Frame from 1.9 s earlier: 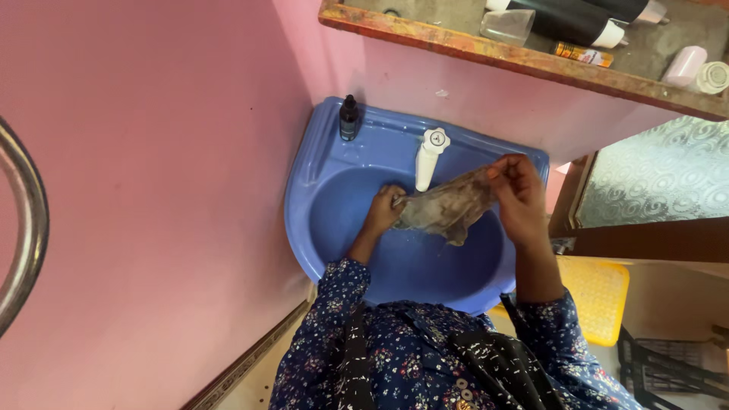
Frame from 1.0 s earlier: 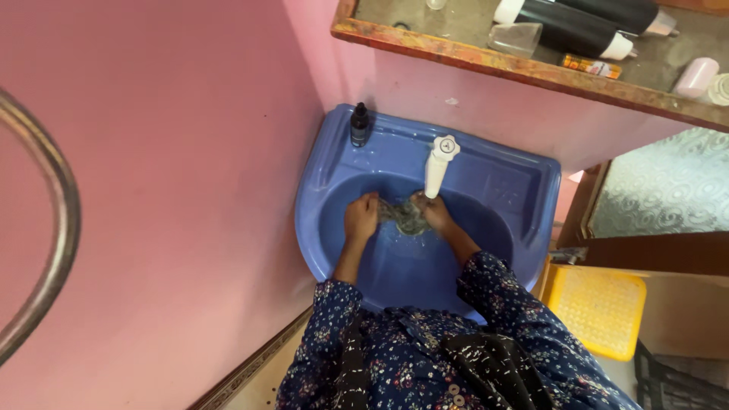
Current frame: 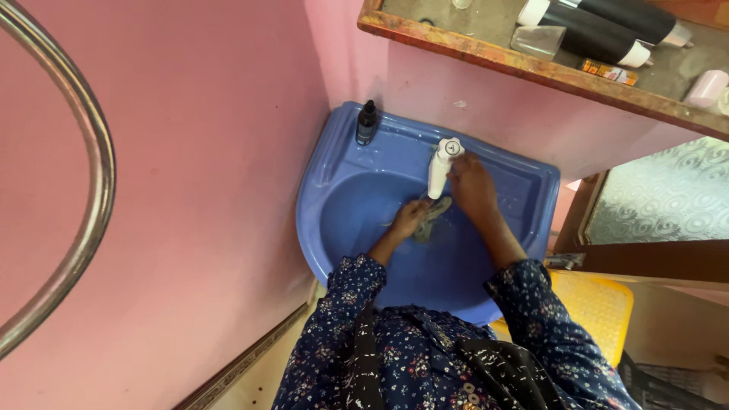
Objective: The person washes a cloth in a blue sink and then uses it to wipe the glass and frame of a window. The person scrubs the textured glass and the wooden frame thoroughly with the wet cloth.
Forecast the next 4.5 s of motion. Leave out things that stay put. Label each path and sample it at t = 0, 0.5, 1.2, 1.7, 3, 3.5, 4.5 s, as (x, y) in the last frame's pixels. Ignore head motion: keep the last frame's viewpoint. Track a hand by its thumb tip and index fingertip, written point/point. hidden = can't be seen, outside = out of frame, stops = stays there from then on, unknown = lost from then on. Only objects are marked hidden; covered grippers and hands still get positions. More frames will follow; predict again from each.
grey wet cloth: (429, 219) (424, 223) (445, 239) (436, 228) (437, 223) (414, 220) (407, 232)
left hand: (431, 200)/(432, 207) (420, 221)/(425, 212) (456, 223)/(451, 221) (441, 237)/(433, 212) (424, 239)/(436, 231) (418, 227)/(421, 222) (408, 205)/(414, 219)
right hand: (451, 174)/(451, 160) (434, 157)/(451, 139) (466, 210)/(437, 212) (435, 203)/(429, 209) (438, 218)/(440, 208) (456, 196)/(449, 220) (423, 195)/(441, 168)

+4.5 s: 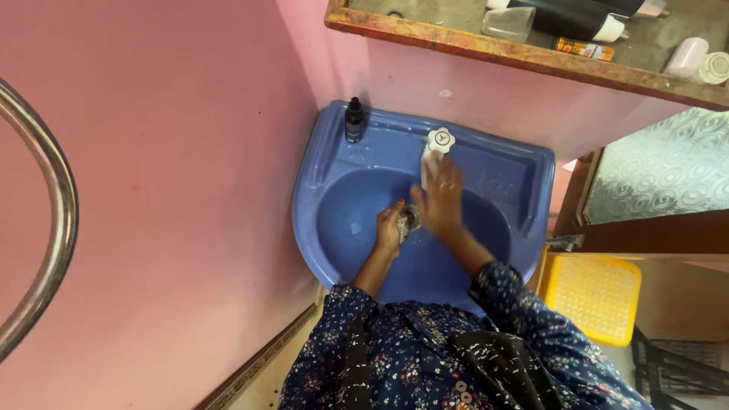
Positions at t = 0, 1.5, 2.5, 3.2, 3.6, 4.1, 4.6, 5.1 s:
grey wet cloth: (402, 225) (404, 220) (417, 211) (418, 212) (411, 207) (431, 203) (439, 209) (428, 199)
left hand: (401, 198)/(408, 212) (397, 209)/(397, 208) (419, 192)/(425, 188) (416, 214)/(417, 202) (407, 198)/(408, 194) (410, 186)/(412, 186) (417, 207)/(414, 202) (389, 193)/(397, 209)
right hand: (413, 187)/(429, 158) (400, 179)/(410, 195) (423, 203)/(423, 201) (425, 208)/(425, 196) (415, 197)/(414, 192) (445, 186)/(439, 187) (451, 201)/(451, 197) (450, 174)/(454, 168)

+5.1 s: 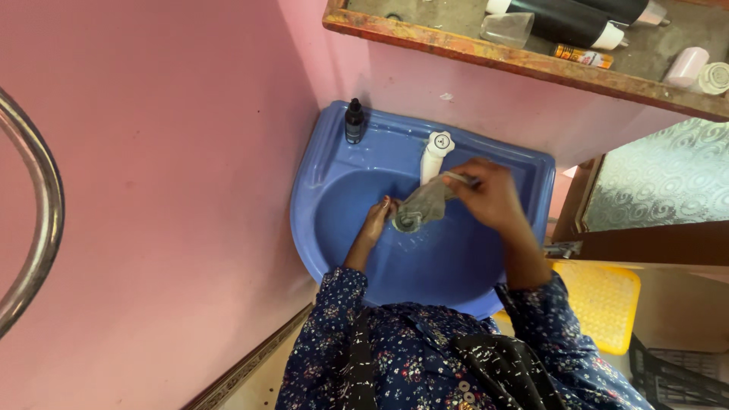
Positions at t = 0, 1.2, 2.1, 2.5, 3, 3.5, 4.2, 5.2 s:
grey wet cloth: (426, 203) (454, 196) (470, 200) (467, 206) (429, 226) (450, 211) (445, 209) (395, 216)
left hand: (387, 196)/(395, 212) (409, 193)/(410, 193) (405, 206)/(410, 204) (429, 190)/(429, 186) (426, 213)/(431, 208) (436, 232)/(422, 226) (412, 197)/(414, 197) (360, 196)/(367, 195)
right hand: (447, 179)/(452, 173) (489, 180)/(484, 179) (534, 173)/(530, 172) (506, 185)/(500, 184) (439, 221)/(435, 216) (457, 196)/(460, 196) (507, 175)/(513, 176) (408, 173)/(408, 176)

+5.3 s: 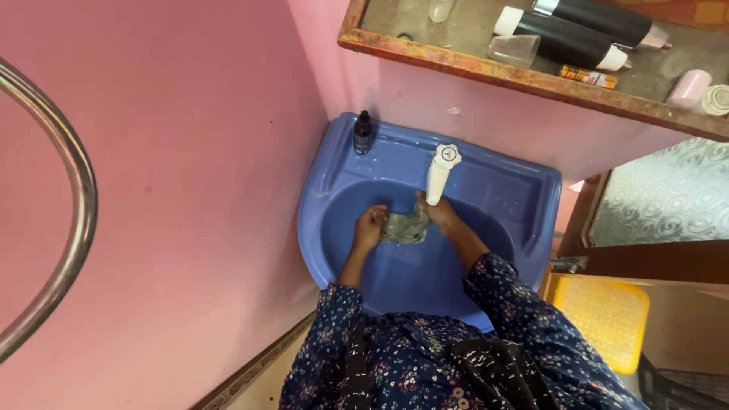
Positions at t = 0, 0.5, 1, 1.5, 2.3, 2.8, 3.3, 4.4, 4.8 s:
grey wet cloth: (404, 227) (426, 214) (418, 224) (429, 232) (426, 239) hidden hidden hidden hidden
left hand: (382, 210)/(385, 207) (429, 210)/(431, 199) (421, 215)/(431, 206) (420, 216)/(425, 209) (419, 218)/(427, 214) (413, 225)/(421, 223) (399, 206)/(428, 215) (415, 205)/(413, 218) (425, 232)/(435, 215)
right hand: (416, 192)/(417, 195) (449, 176)/(445, 153) (437, 163)/(454, 147) (440, 202)/(419, 208) (423, 216)/(411, 218) (419, 219)/(414, 229) (408, 238)/(408, 221) (430, 171)/(443, 152) (449, 170)/(441, 145)

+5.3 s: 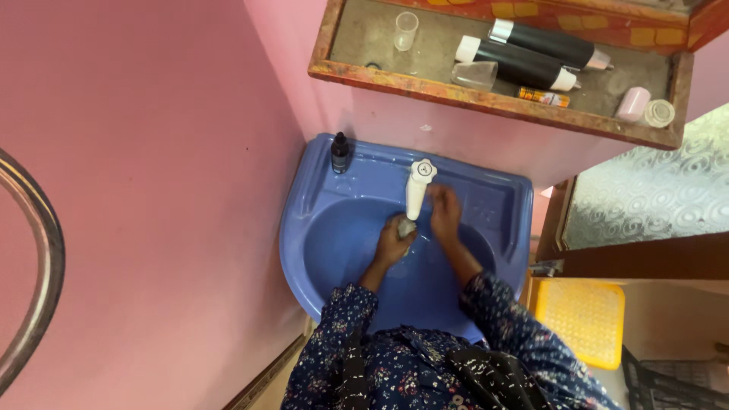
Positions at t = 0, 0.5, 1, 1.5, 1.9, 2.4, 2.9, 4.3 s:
grey wet cloth: (406, 228) (399, 244) (402, 237) (399, 241) hidden hidden hidden (519, 328)
left hand: (416, 231)/(408, 215) (391, 228)/(391, 226) (409, 230)/(401, 218) (410, 238)/(408, 237) (392, 228)/(397, 237) (412, 242)/(413, 241) (418, 251)/(409, 226) (510, 342)/(505, 319)
right hand: (435, 190)/(431, 188) (414, 209)/(409, 214) (397, 234)/(399, 238) (412, 177)/(420, 156) (417, 184)/(435, 167) (420, 235)/(399, 242) (414, 233)/(398, 241) (520, 337)/(527, 314)

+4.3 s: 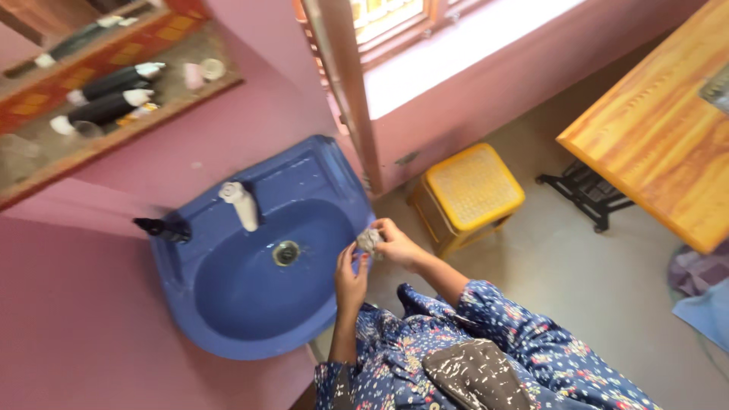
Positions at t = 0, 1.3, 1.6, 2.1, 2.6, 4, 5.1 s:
grey wet cloth: (368, 241) (681, 181) (671, 209) (669, 193) (695, 211) outside (710, 37)
wooden sewing machine table: (678, 131) (678, 131) outside outside outside outside outside
left hand: (364, 256)/(354, 244) (620, 147)/(620, 152) (590, 128)/(581, 129) (589, 115)/(572, 126) (587, 133)/(588, 146) outside (708, 20)/(708, 23)
right hand: (372, 247)/(371, 227) outside/(716, 182) (696, 189)/(683, 199) (695, 182)/(685, 190) (718, 204)/(711, 208) outside outside/(726, 44)

